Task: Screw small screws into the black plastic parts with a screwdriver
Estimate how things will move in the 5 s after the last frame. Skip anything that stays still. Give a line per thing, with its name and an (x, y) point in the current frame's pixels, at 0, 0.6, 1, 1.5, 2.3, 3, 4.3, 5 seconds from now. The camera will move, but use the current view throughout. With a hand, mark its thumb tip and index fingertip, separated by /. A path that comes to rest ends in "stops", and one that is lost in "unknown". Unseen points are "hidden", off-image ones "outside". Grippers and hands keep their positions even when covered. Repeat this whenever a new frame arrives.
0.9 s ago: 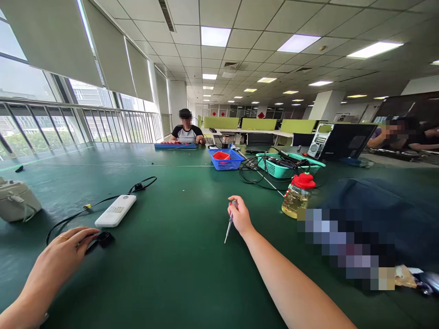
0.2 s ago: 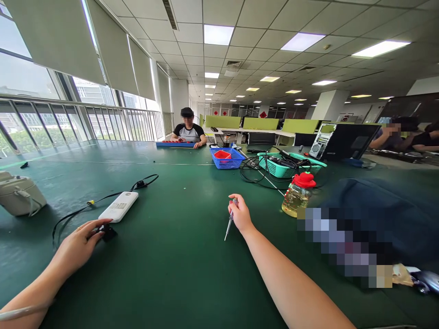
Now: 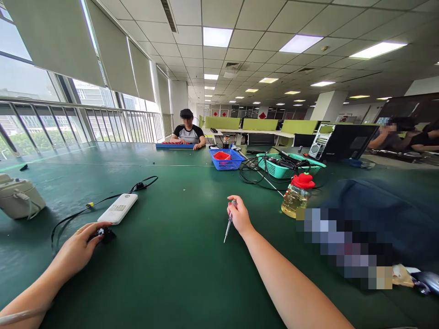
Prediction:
left hand: (101, 233)/(108, 224) (102, 235)/(112, 228) (104, 235)/(113, 231) (104, 235)/(115, 229) (103, 237)/(115, 231) (106, 238)/(115, 230) (102, 239)/(116, 228) (96, 239)/(106, 224)

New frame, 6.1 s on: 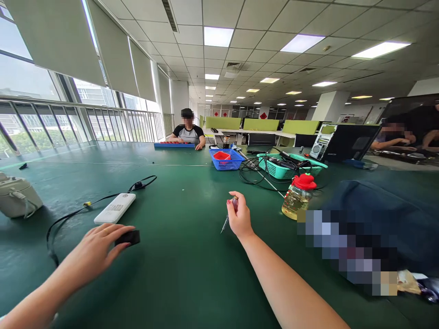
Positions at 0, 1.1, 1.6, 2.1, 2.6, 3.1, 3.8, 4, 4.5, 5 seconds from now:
small black plastic part: (128, 239) (209, 229) stops
slim clear-handled screwdriver: (230, 214) (222, 227) (223, 228) (219, 234) (213, 253) (217, 248) stops
left hand: (129, 242)/(134, 229) (212, 233)/(214, 225) (212, 234)/(213, 226) (211, 233)/(213, 226) (208, 233)/(213, 226) stops
right hand: (227, 202)/(227, 195) (215, 225)/(219, 232) (220, 225)/(220, 231) (212, 233)/(214, 237) (202, 252)/(211, 254) (205, 245)/(215, 249) (204, 255)/(215, 252) (203, 263)/(216, 252) (204, 254)/(215, 251) (204, 253)/(214, 251)

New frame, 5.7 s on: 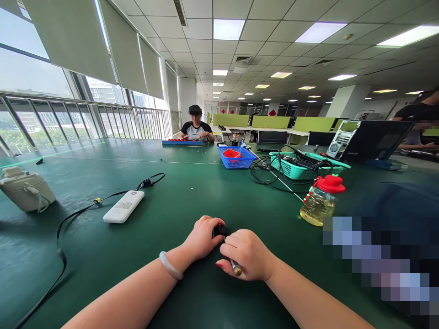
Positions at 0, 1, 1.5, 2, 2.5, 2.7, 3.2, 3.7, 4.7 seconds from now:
slim clear-handled screwdriver: (232, 259) (233, 259) (233, 258) (236, 256) (241, 243) (249, 226) (235, 255) (233, 256) (247, 226)
right hand: (219, 261)/(229, 260) (221, 255)/(232, 262) (222, 256)/(233, 262) (224, 254)/(233, 260) (233, 236)/(237, 247) (244, 220)/(243, 233) (223, 254)/(229, 259) (221, 256)/(231, 259) (247, 209)/(247, 227)

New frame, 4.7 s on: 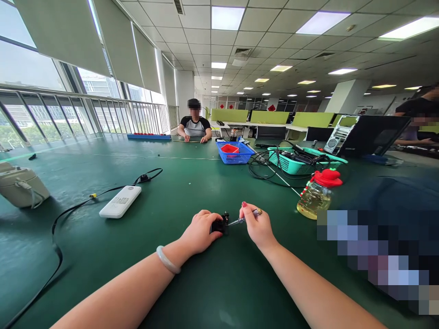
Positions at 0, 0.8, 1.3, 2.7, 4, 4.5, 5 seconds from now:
slim clear-handled screwdriver: (244, 219) (244, 218) (241, 225) (223, 286) (235, 236) stops
right hand: (244, 203)/(244, 221) (243, 203)/(243, 221) (233, 216)/(238, 233) (250, 301)/(232, 294) (230, 231)/(233, 243) stops

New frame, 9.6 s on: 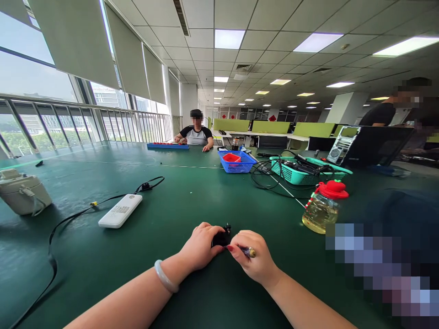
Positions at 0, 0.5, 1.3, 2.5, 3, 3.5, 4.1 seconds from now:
slim clear-handled screwdriver: (242, 249) (240, 251) (243, 244) (233, 246) (240, 243) (240, 237) (247, 232)
right hand: (229, 244)/(236, 258) (225, 245)/(235, 259) (232, 237)/(241, 253) (224, 244)/(225, 252) (232, 240)/(235, 254) (235, 232)/(238, 247) (247, 218)/(245, 234)

